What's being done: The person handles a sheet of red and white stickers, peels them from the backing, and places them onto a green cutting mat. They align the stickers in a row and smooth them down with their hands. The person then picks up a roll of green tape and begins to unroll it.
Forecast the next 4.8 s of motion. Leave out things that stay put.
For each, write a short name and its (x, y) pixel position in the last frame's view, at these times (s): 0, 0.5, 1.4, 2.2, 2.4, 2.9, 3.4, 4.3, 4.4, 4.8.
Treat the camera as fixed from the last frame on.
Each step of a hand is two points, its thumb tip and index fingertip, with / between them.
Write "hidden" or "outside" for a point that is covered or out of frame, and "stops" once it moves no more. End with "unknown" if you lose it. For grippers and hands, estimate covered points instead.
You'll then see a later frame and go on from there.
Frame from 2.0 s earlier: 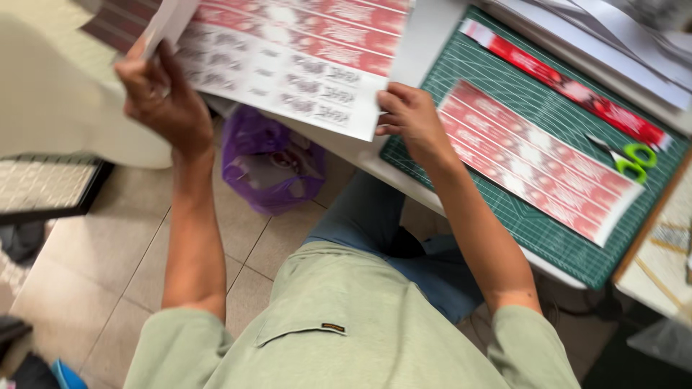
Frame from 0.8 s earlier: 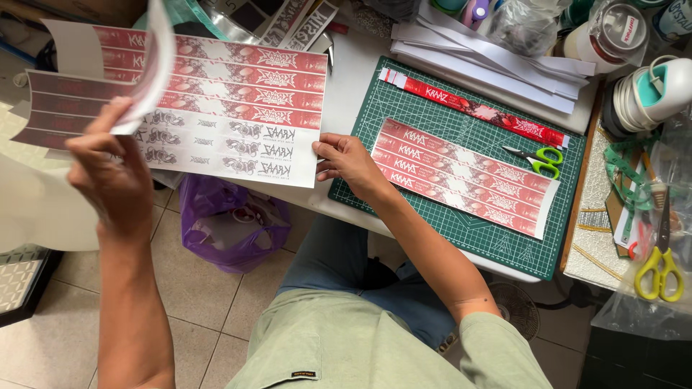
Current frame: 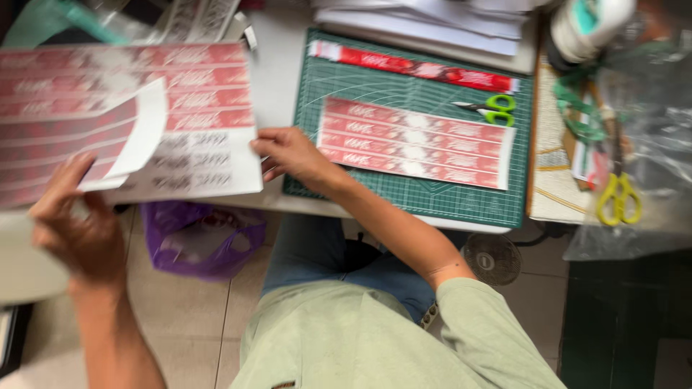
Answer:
large red and white printed sheet: (124, 97) (152, 90) (150, 77) (181, 90) (172, 86) (182, 89) (184, 95) (167, 104) stops
dark red striped printed sheet: (49, 151) (51, 156) (63, 143) (87, 143) (81, 139) (94, 139) (98, 146) (93, 152) stops
narrow white sheet with black print: (103, 184) (179, 183) (177, 178) (135, 190) (122, 187) (116, 186) (116, 190) (114, 194) stops
left hand: (87, 171)/(72, 184) (144, 166)/(147, 160) (153, 174)/(150, 164) (128, 195)/(178, 212) (139, 181)/(172, 216) (149, 177)/(172, 199) (151, 181)/(174, 201) (145, 182)/(167, 209) (144, 182)/(166, 209) (144, 183)/(170, 201)
right hand: (243, 136)/(237, 146) (261, 130)/(255, 137) (261, 127)/(258, 135) (268, 163)/(265, 172) (265, 171)/(264, 182) (264, 179)/(265, 189) (265, 181)/(265, 193) (227, 194)/(201, 177) (224, 194)/(188, 172) (219, 205)/(185, 190)

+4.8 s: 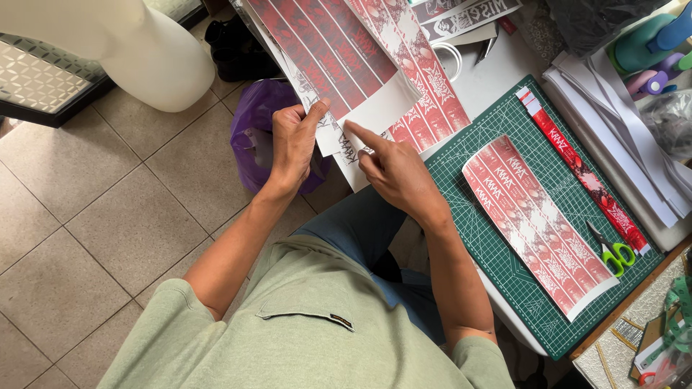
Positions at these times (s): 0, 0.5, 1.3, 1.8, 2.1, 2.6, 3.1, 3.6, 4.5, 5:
large red and white printed sheet: (400, 52) (403, 49) (356, 73) (354, 68) (353, 69) (351, 69) (350, 70) (390, 65) (383, 60) (380, 65)
dark red striped printed sheet: (321, 45) (320, 43) (341, 46) (392, 31) (388, 32) (386, 32) (382, 33) (329, 46) (315, 48) (320, 57)
narrow white sheet with black print: (301, 84) (300, 82) (297, 72) (297, 68) (294, 69) (290, 69) (302, 70) (331, 142) (293, 76) (268, 33)
left hand: (328, 94)/(330, 122) (328, 97)/(329, 125) (324, 87)/(313, 129) (321, 101)/(336, 109) (312, 100)/(334, 107) (298, 102)/(319, 103) (307, 106)/(332, 109) (325, 108)/(344, 113) (282, 97)/(316, 83) (315, 102)/(330, 117)
right hand: (364, 156)/(348, 124) (387, 133)/(371, 102) (421, 78)/(438, 45) (472, 72)/(493, 47) (468, 75)/(487, 51) (465, 75)/(484, 51) (462, 77)/(479, 53) (374, 106)/(406, 52) (365, 123)/(378, 79) (384, 170)/(403, 126)

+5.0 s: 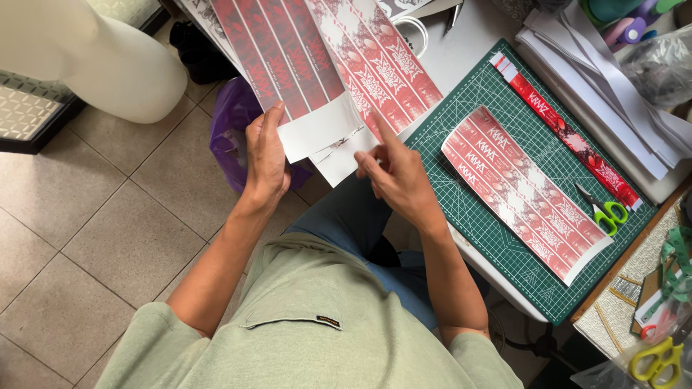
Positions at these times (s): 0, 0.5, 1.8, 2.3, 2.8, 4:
large red and white printed sheet: (341, 49) (338, 45) (341, 51) (313, 53) (324, 64) (318, 23)
dark red striped printed sheet: (276, 49) (272, 49) (262, 45) (249, 70) (256, 90) (245, 25)
narrow white sheet with black print: (216, 30) (200, 16) (199, 7) hidden hidden hidden
left hand: (279, 97)/(297, 110) (276, 104)/(295, 113) (264, 104)/(286, 101) (244, 106)/(266, 90) (246, 108)/(270, 94) (262, 75)/(274, 86)
right hand: (359, 157)/(373, 110) (364, 160)/(379, 117) (375, 161)/(393, 110) (354, 254)/(344, 236) (414, 302)/(424, 276) (416, 293)/(420, 269)

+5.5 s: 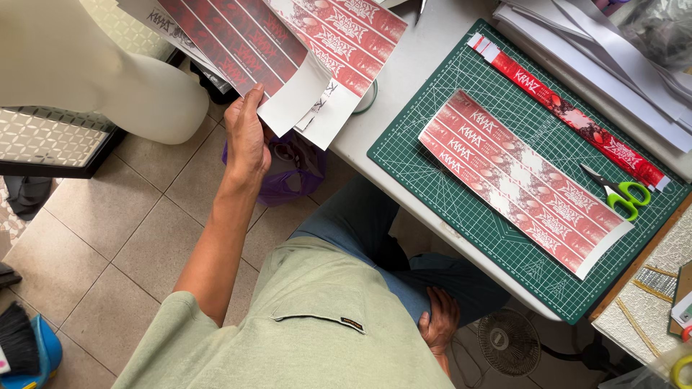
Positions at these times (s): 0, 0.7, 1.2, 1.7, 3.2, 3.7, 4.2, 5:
left hand: (260, 74)/(270, 93) (237, 91)/(282, 93) (375, 206)/(360, 171) (400, 227)/(387, 170) (396, 215)/(389, 172) (399, 198)/(385, 168) (408, 168)/(394, 130) (377, 201)/(354, 151)
right hand: (419, 296)/(425, 270) (423, 297)/(427, 272) (425, 302)/(431, 276) (429, 310)/(451, 285) (377, 208)/(400, 176) (394, 190)/(405, 162) (373, 218)/(382, 201) (203, 104)/(158, 76)

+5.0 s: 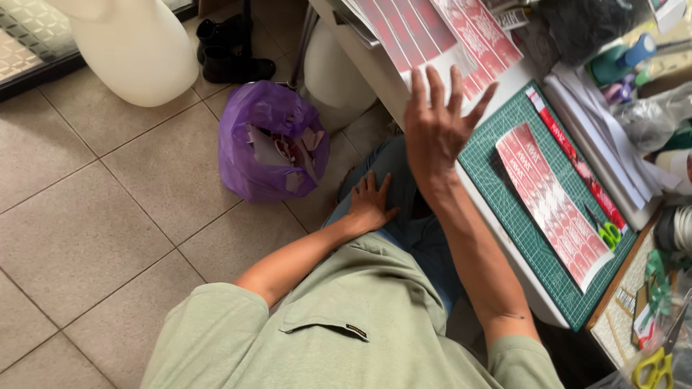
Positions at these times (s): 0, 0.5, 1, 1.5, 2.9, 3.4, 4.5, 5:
large red and white printed sheet: (454, 27) (460, 14) outside outside (484, 57) stops
dark red striped printed sheet: (400, 27) (394, 5) outside outside (484, 63) stops
left hand: (410, 208)/(396, 158) (411, 207)/(398, 158) (413, 209)/(401, 158) (415, 211)/(401, 167) (441, 218)/(439, 190) (453, 211)/(444, 191) (481, 190)/(498, 174) (469, 189)/(488, 152)

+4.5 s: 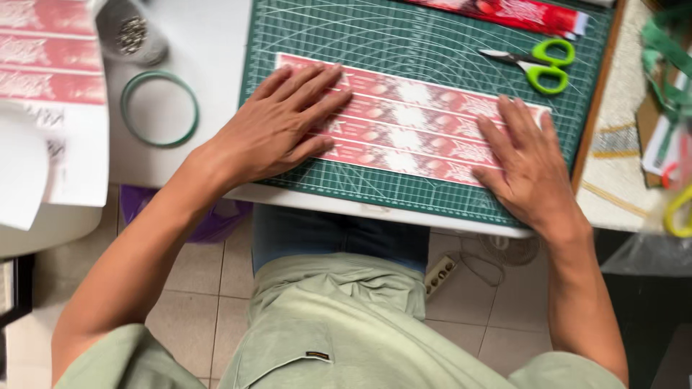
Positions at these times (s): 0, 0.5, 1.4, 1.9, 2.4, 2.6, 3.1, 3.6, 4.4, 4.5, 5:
red printed lanyard strip: (476, 5) (476, 5) (476, 5) outside outside outside outside (453, 61) (410, 96) stops
left hand: (331, 140)/(346, 87) (313, 156)/(309, 73) (278, 166)/(289, 78) (278, 161)/(290, 68) (289, 109)/(294, 41) (295, 69)/(292, 15) outside (326, 16)/(314, 8) (284, 48)/(286, 59) (285, 52)/(287, 60) (281, 63)/(283, 66)
right hand: (471, 171)/(480, 117) (473, 178)/(481, 123) (482, 180)/(517, 112) (570, 29)/(574, 12) (584, 15)/(593, 12) (595, 12)/outside (680, 2)/outside (598, 88)/(598, 80) (528, 121)/(531, 111) (525, 123)/(530, 112) (523, 134)/(535, 124)

